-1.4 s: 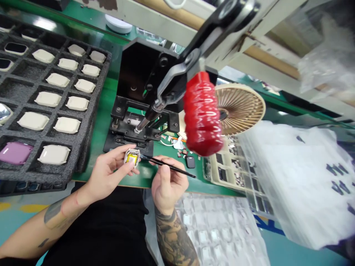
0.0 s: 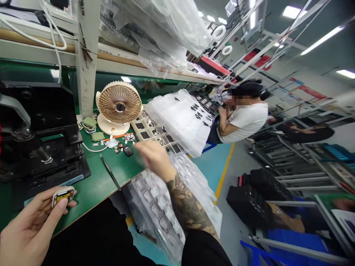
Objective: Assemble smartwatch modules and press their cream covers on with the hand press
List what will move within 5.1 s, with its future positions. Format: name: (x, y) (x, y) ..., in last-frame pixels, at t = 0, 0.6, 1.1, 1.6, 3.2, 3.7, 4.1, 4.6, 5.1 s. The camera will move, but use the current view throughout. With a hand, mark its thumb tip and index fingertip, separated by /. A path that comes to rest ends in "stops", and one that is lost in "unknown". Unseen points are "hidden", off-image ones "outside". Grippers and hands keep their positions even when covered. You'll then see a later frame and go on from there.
smartwatch module: (63, 197) (65, 198) (67, 195) (69, 192) hidden hidden hidden (63, 188) (59, 186)
cream watch cover: hidden hidden hidden hidden hidden hidden (179, 164) (109, 176) (61, 188)
left hand: (65, 198)/(63, 187) (69, 201)/(66, 190) (72, 199)/(75, 188) (74, 193)/(78, 187) unknown
right hand: (140, 148)/(131, 145) (156, 133)/(154, 135) (152, 129)/(149, 128) (81, 185)/(68, 189) (176, 167)/(179, 166) (172, 167)/(175, 163) (180, 161)/(182, 162) (110, 180)/(107, 170) (72, 188)/(68, 171)

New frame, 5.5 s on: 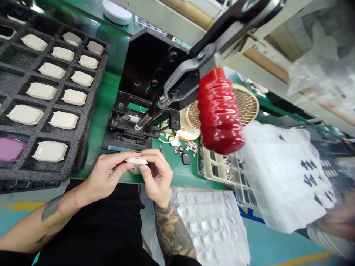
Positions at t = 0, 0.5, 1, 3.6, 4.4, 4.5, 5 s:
black tweezers: (162, 151) (162, 151) (162, 151) (162, 151) (171, 171) (165, 174) (158, 169)
smartwatch module: (136, 160) (130, 153) (127, 165) hidden hidden hidden hidden
smartwatch module: outside outside outside outside (128, 152) (129, 153) (128, 156)
cream watch cover: (136, 161) (131, 152) (127, 164) hidden hidden hidden hidden
left hand: (133, 163)/(142, 155) (133, 155)/(132, 141) (130, 170)/(129, 157) outside/(9, 109) (129, 156)/(132, 145) (134, 154)/(134, 143) (131, 159)/(133, 146)
right hand: (141, 163)/(138, 160) (194, 162)/(202, 96) (170, 151)/(164, 139) (162, 163)/(165, 149) (159, 165)/(157, 157) (151, 165)/(149, 159) (143, 163)/(143, 159)

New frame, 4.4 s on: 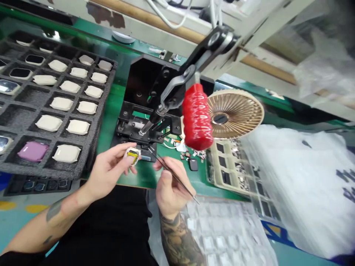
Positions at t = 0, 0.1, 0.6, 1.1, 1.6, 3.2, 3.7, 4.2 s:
black tweezers: (174, 175) (168, 178) (162, 174) (167, 167) (168, 167) (171, 170) stops
smartwatch module: (133, 156) (134, 157) (133, 160) (130, 157) (134, 158) hidden (141, 168) (143, 168)
right hand: (163, 169)/(160, 161) (155, 169)/(152, 163) (148, 167)/(147, 163) (160, 165)/(160, 160) (158, 163)/(158, 159) (240, 153)/(233, 146) (234, 157)/(228, 157) (151, 168)/(146, 164)

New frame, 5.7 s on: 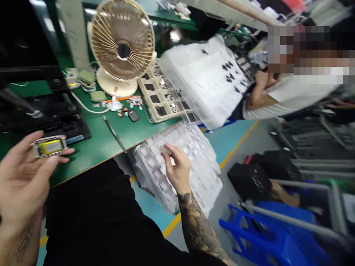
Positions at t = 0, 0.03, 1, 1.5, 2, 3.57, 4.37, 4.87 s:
black tweezers: (115, 134) (115, 134) (115, 134) (115, 134) (115, 134) (115, 134) (115, 134) (124, 132)
smartwatch module: hidden hidden (57, 147) (49, 142) (41, 151) outside hidden hidden
cream watch cover: (165, 150) (164, 148) (58, 148) (45, 142) (41, 151) hidden hidden hidden
right hand: (165, 152)/(163, 145) (162, 151)/(161, 143) (66, 145)/(59, 140) (15, 114)/(17, 52) unknown

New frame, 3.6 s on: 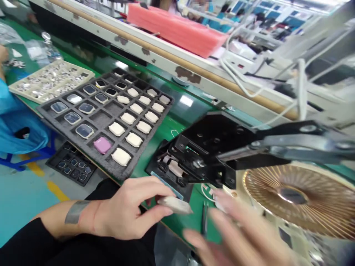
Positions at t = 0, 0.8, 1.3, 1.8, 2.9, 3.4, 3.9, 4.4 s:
black tweezers: (204, 220) (204, 220) (219, 239) (240, 265) (205, 225) (210, 229) outside (198, 222)
smartwatch module: (176, 205) (115, 107) (115, 107) (115, 107) (115, 107) (115, 107) hidden hidden
smartwatch module: (84, 131) (84, 131) (84, 132) (151, 222) (175, 196) (176, 188) (171, 195) (168, 200)
left hand: (169, 208)/(175, 197) (125, 100)/(131, 100) (88, 132)/(89, 130) (155, 210)/(176, 202) (178, 201)/(182, 191) (177, 184)/(177, 178) (178, 200)/(174, 181) (171, 206)/(171, 196)

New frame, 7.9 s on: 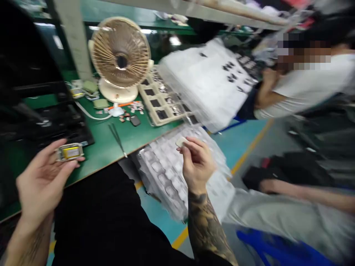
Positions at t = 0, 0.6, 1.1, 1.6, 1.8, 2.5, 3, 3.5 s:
red-handled press lever: (39, 65) (39, 65) (39, 65) (39, 65) (39, 65) (73, 75) hidden hidden
smartwatch module: hidden hidden hidden hidden hidden hidden (52, 130) (70, 132)
smartwatch module: (70, 152) (66, 152) (72, 154) (73, 157) (69, 159) (53, 155) (59, 178) (52, 142)
cream watch cover: (181, 141) (67, 152) (72, 154) (73, 157) (69, 159) (53, 155) (59, 178) (52, 142)
left hand: (77, 162)/(62, 141) (70, 159)/(66, 139) (68, 159)/(70, 143) (70, 163)/(73, 151) (68, 162)/(69, 152) (62, 160)/(53, 151) (68, 182)/(51, 167) (50, 154)/(50, 136)
right hand: (183, 147)/(181, 141) (78, 156)/(58, 151) (79, 154)/(72, 151) (76, 155)/(76, 157) (72, 156)/(72, 155) (25, 84)/(24, 61) (60, 139)/(44, 128) (81, 137)/(56, 125)

